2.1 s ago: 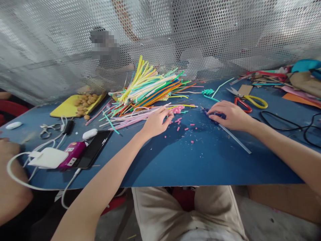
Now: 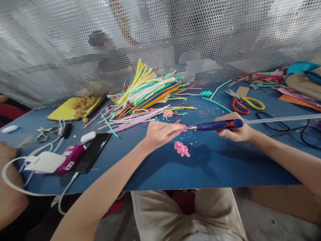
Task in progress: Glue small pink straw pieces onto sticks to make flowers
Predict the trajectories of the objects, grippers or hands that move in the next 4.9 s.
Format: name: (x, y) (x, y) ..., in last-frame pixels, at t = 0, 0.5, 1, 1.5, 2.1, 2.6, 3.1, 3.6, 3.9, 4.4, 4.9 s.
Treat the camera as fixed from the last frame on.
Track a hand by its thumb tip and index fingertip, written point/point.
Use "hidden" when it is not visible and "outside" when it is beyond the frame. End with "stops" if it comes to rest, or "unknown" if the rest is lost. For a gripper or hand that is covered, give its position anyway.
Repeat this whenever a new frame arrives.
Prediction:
blue hot glue gun: (217, 125) (216, 125) (216, 124) (213, 116) (209, 114) stops
pink straw flower on a stick: (182, 149) (183, 148) (182, 149) (183, 151) (189, 157) (191, 163) (193, 168) (196, 167) (189, 158) (192, 137) (192, 135)
small pink straw piece: (187, 128) (186, 128) (186, 128) (188, 129) (192, 137) (197, 142) (199, 146) (198, 146) (201, 133) (204, 129) (202, 132)
left hand: (181, 132)/(182, 128) (182, 131)/(182, 129) (182, 131)/(182, 129) (182, 131)/(185, 130) (185, 137)/(190, 135) (191, 143)/(194, 140) (193, 146)/(193, 142) (194, 146)/(196, 140) (186, 144)/(189, 139) (186, 137)/(190, 133) (185, 135)/(186, 132)
right hand: (217, 136)/(219, 135) (216, 136)/(221, 135) (216, 135)/(221, 134) (210, 123)/(214, 121) (208, 124)/(204, 125) (204, 142)/(200, 143) (204, 146)/(200, 147) (203, 147)/(200, 149) (206, 135)/(203, 136) (209, 130)/(205, 130) (207, 133)/(206, 133)

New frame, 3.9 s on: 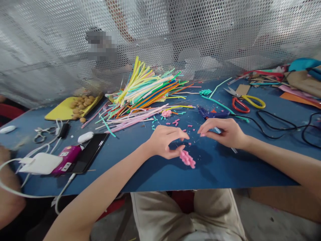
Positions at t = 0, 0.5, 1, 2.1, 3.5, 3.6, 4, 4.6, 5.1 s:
pink straw flower on a stick: (187, 159) (191, 137) (191, 135) (194, 137) (194, 134) (194, 134) (194, 133) (187, 122) (187, 122)
left hand: (184, 144)/(188, 140) (184, 137)/(188, 133) (183, 135)/(185, 131) (187, 137)/(187, 134) (187, 134)/(187, 132) (187, 134)/(187, 132) (187, 134)/(187, 131) (179, 126)/(178, 122) (182, 127)/(178, 124)
right hand: (204, 136)/(202, 137) (207, 130)/(204, 131) (206, 134)/(204, 134) (202, 137)/(204, 141) (202, 136)/(200, 135) (202, 136)/(201, 135) (203, 134)/(201, 133) (223, 116)/(218, 123) (203, 136)/(199, 138)

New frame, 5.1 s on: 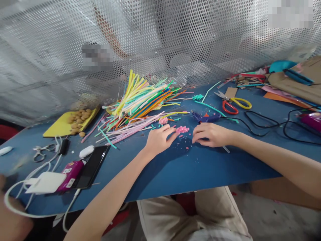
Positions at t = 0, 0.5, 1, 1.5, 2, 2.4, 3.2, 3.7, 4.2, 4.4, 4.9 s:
right hand: (198, 140)/(195, 143) (200, 144)/(199, 149) (202, 133)/(202, 137) (206, 136)/(204, 139) (196, 137)/(195, 138) (195, 140)/(192, 141) (194, 137)/(195, 139) (199, 133)/(193, 135) (195, 148)/(196, 147) (194, 142)/(196, 143) (192, 129)/(192, 126)

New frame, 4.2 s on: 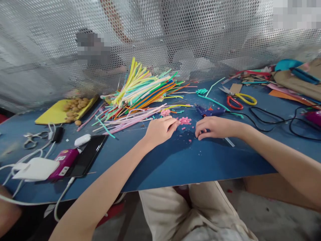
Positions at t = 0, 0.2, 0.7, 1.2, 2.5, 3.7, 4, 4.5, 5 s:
pink straw flower on a stick: (185, 120) (185, 121) (186, 123) (187, 123) (188, 125) (186, 134) (188, 141) (185, 141) (186, 144)
left hand: (179, 123)/(176, 126) (180, 123)/(177, 126) (181, 124)/(179, 126) (182, 125)/(180, 125) (182, 126)/(180, 126) (183, 135)/(176, 127) (184, 135)/(174, 135) (180, 130)/(172, 133) (180, 131)/(182, 129)
right hand: (199, 139)/(200, 139) (197, 134)/(199, 135) (197, 120)/(196, 117) (191, 129)/(190, 128) (194, 123)/(188, 124) (216, 102)/(182, 125) (215, 103)/(179, 129) (214, 106)/(178, 128) (219, 105)/(181, 126)

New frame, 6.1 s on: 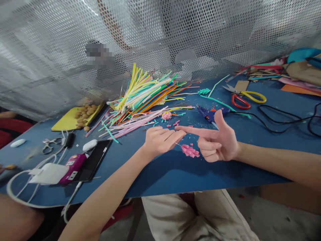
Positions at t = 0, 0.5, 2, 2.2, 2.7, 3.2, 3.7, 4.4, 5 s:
pink straw flower on a stick: (190, 151) (187, 151) (177, 119) (182, 122) (193, 139) (195, 141) (192, 145) (187, 138) (183, 136)
small pink straw piece: hidden hidden hidden hidden hidden (188, 133) (189, 132) (183, 126) (179, 122)
left hand: (182, 135)/(183, 134) (183, 139)/(178, 137) (171, 122)/(170, 122) (174, 123)/(173, 123) (184, 135)/(182, 132) (186, 136)/(183, 134) (185, 136)/(183, 133) (179, 129)/(177, 129) (175, 126)/(174, 125)
right hand: (217, 109)/(179, 131) (217, 109)/(180, 128) (203, 111)/(203, 119) (196, 120)/(193, 118) (191, 133)/(187, 132) (190, 133)/(190, 133) (193, 130)/(192, 133) (216, 116)/(210, 112) (211, 114)/(205, 125)

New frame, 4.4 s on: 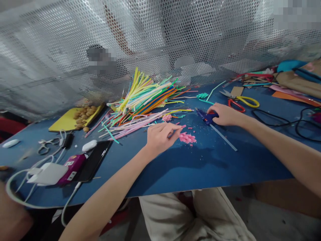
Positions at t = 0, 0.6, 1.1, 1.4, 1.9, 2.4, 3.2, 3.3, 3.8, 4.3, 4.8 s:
blue hot glue gun: (207, 118) (208, 112) (207, 116) (208, 117) (208, 117) (207, 110) stops
pink straw flower on a stick: (188, 138) (183, 136) (183, 137) (182, 137) (183, 138) (181, 136) (193, 150) (192, 150) (193, 150) (192, 137) (190, 130)
small pink straw piece: (184, 127) (180, 123) (180, 123) (180, 123) (180, 123) (181, 125) (191, 136) (190, 136) (190, 138) (191, 128) (196, 124)
left hand: (180, 129)/(178, 130) (176, 126)/(175, 125) (177, 126)/(175, 126) (176, 126)/(176, 125) (177, 127)/(176, 125) (178, 128)/(178, 126) (187, 141)/(188, 139) (187, 140)/(187, 139) (188, 140)/(187, 139) (186, 139)/(184, 132) (183, 134)/(182, 133)
right hand: (214, 118)/(208, 114) (209, 115)/(204, 126) (209, 120)/(210, 134) (209, 120)/(214, 133) (209, 121)/(214, 133) (203, 115)/(206, 126) (194, 138)/(190, 135) (193, 139)/(189, 135) (192, 140)/(189, 136) (195, 129)/(191, 128) (198, 122)/(197, 123)

